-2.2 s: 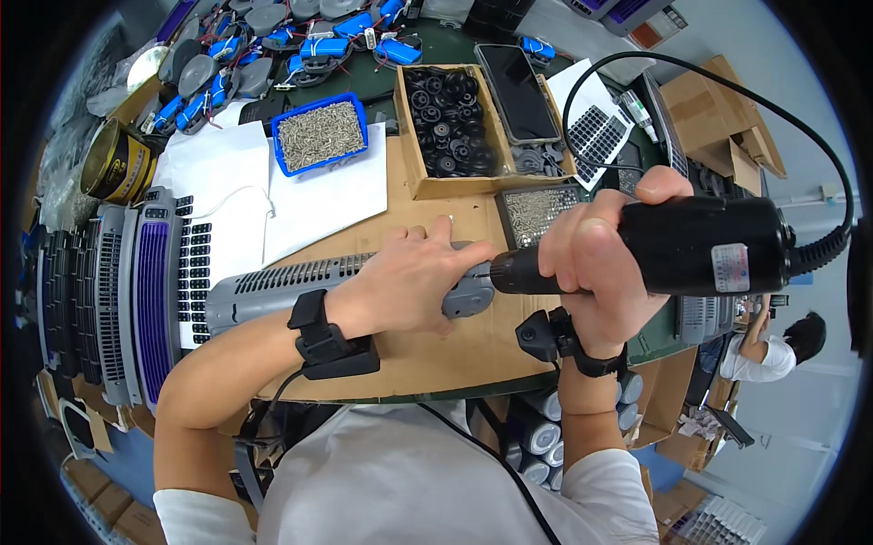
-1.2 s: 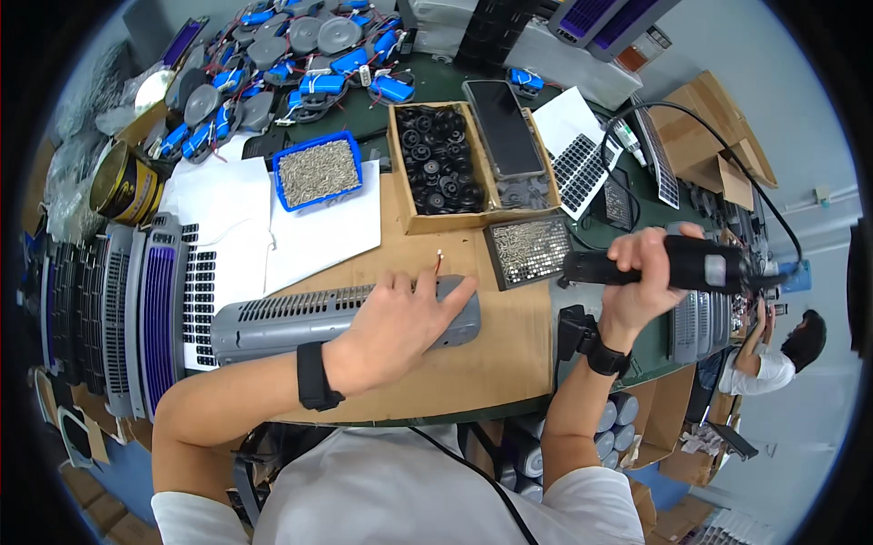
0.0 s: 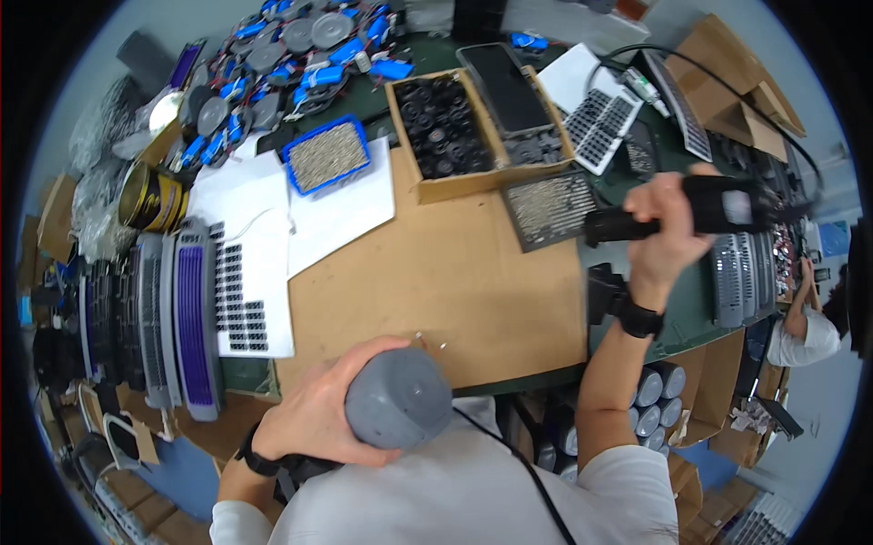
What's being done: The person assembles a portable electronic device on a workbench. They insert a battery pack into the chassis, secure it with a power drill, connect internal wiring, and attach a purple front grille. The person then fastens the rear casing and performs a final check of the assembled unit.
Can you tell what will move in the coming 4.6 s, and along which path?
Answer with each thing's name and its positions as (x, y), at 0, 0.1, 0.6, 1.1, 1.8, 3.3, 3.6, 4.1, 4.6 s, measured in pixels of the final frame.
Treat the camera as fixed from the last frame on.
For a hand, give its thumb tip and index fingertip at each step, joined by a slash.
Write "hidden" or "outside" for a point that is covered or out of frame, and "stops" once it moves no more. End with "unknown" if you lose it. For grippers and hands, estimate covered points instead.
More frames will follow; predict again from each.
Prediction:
black electric screwdriver: (682, 211) (696, 232) (600, 284) (583, 279) (676, 215) (661, 192) (655, 188) (699, 248) (593, 314)
right hand: (666, 182)/(692, 161) (702, 202)/(724, 171) (636, 268)/(640, 171) (597, 268)/(598, 169) (670, 182)/(696, 149) (638, 165)/(661, 152) (627, 161)/(647, 151) (737, 221)/(749, 185) (652, 301)/(643, 198)

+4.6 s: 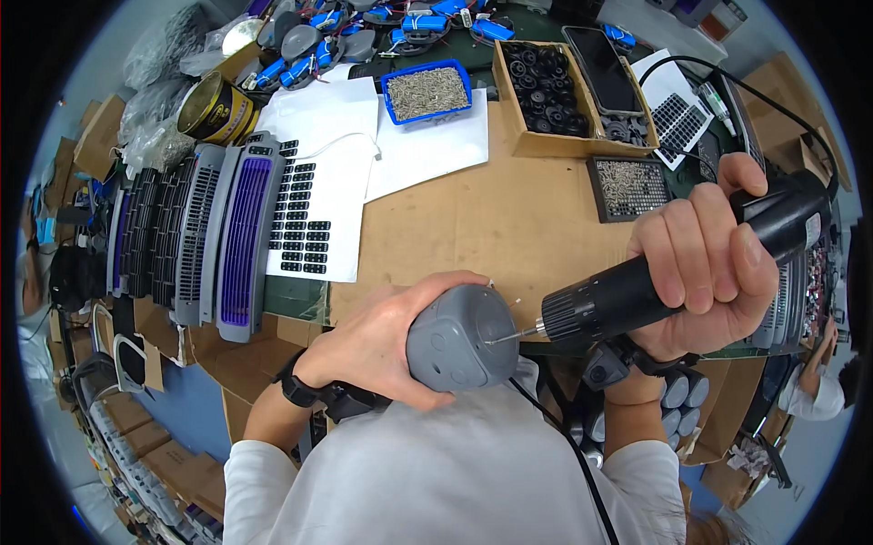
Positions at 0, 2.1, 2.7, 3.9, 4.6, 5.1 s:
black electric screwdriver: (689, 266) (707, 287) stops
gray tower fan chassis with blue battery: (460, 341) (210, 280) (455, 268) (495, 270) (477, 265) (485, 260)
left hand: (445, 401)/(480, 285) (143, 406)/(135, 159) (373, 264)/(346, 231) (383, 210)/(365, 213) (368, 203)/(362, 184) (364, 226)/(364, 209)
right hand: (751, 244)/(747, 166) (418, 341)/(409, 213) (551, 332)/(560, 242) (581, 283)/(565, 267) (587, 296)/(603, 269) (603, 269)/(609, 253)

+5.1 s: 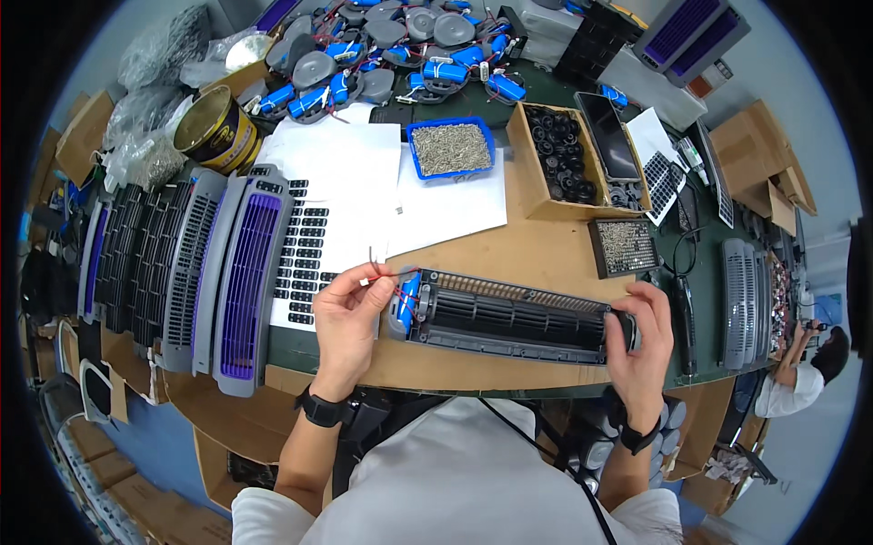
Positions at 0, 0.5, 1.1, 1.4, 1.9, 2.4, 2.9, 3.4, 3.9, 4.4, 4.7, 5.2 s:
gray tower fan chassis with blue battery: (511, 319) (520, 325) (521, 317) (522, 317) (521, 317) (535, 325) (535, 325) (516, 326) (530, 342) stops
purple front grille with gray frame: (251, 281) (251, 281) (251, 281) (255, 272) (254, 257) (232, 266) (276, 330) (232, 287) (262, 254) (272, 234) (279, 245) (270, 254)
left hand: (389, 282)/(388, 264) (403, 293)/(393, 252) (398, 344)/(377, 256) (278, 362)/(226, 302) (262, 371)/(233, 308) (192, 345)/(176, 315) (311, 419)/(261, 264) (260, 344)/(282, 243) (276, 322)/(339, 231) (286, 327)/(361, 228) (282, 355)/(365, 249) (281, 329)/(351, 237)
right hand: (609, 322)/(617, 308) (428, 313)/(427, 281) (428, 308)/(432, 291) (432, 296)/(435, 275) (429, 298)/(431, 276) (437, 293)/(454, 238) (431, 325)/(437, 252) (426, 301)/(430, 282) (441, 308)/(454, 273) (431, 293)/(444, 259) (437, 285)/(448, 253) (474, 284)/(464, 270)

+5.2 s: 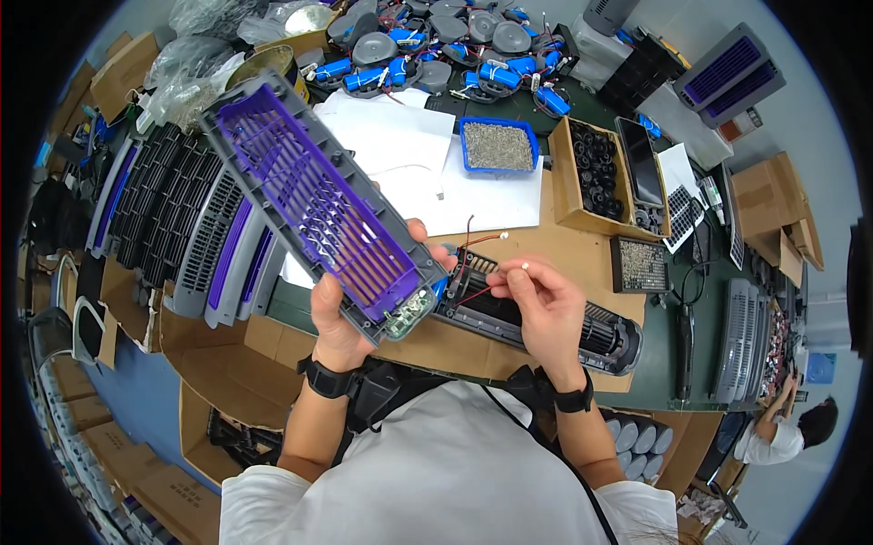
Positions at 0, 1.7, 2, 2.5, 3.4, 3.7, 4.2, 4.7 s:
purple front grille with gray frame: (321, 207) (318, 146) (317, 162) (333, 153) (367, 141) (361, 158) (408, 146) (421, 151)
left hand: (327, 278)/(403, 206) (451, 308)/(463, 205) (478, 332)/(485, 238) (446, 311)/(472, 225) (455, 306)/(471, 219) (415, 282)/(459, 212) (428, 278)/(463, 217) (444, 289)/(408, 201)
right hand: (506, 273)/(498, 259) (468, 271)/(493, 249) (466, 275)/(493, 254) (463, 278)/(490, 255) (462, 278)/(490, 255) (473, 283)/(475, 250) (458, 301)/(449, 275) (457, 291)/(454, 269)

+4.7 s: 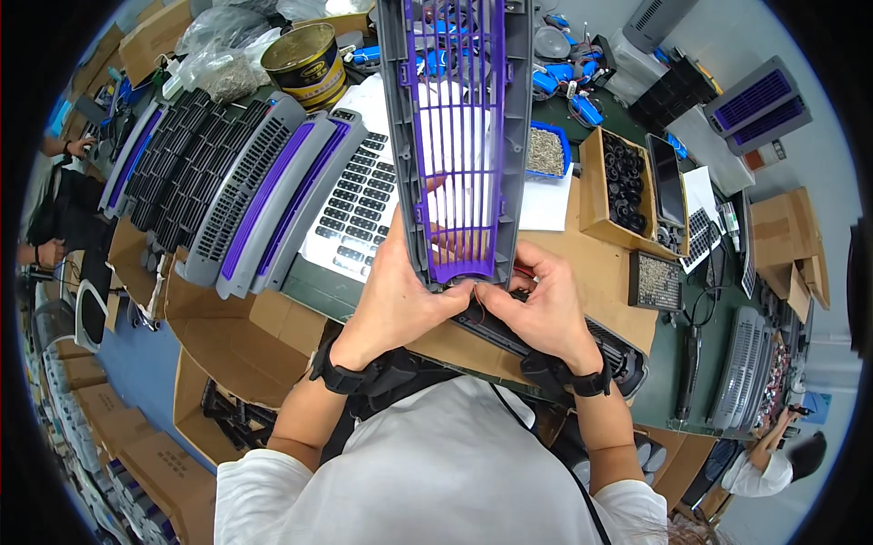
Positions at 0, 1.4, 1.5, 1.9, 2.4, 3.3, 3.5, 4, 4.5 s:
purple front grille with gray frame: (460, 143) (405, 125) (405, 125) (388, 126) (401, 111) (375, 127) (376, 129) (368, 133) hidden
left hand: (468, 283)/(442, 191) (439, 216)/(474, 174) (445, 219)/(469, 173) (423, 236)/(471, 176) (458, 286)/(486, 186) (393, 220)/(456, 165) (394, 216)/(457, 164) (397, 214)/(444, 165) (528, 174)/(550, 160)
right hand: (481, 286)/(479, 264) (502, 262)/(496, 246) (497, 264)/(491, 247) (485, 263)/(503, 246) (479, 255)/(509, 236) (498, 262)/(500, 240) (486, 269)/(487, 246) (486, 273)/(496, 247) (445, 253)/(451, 231)

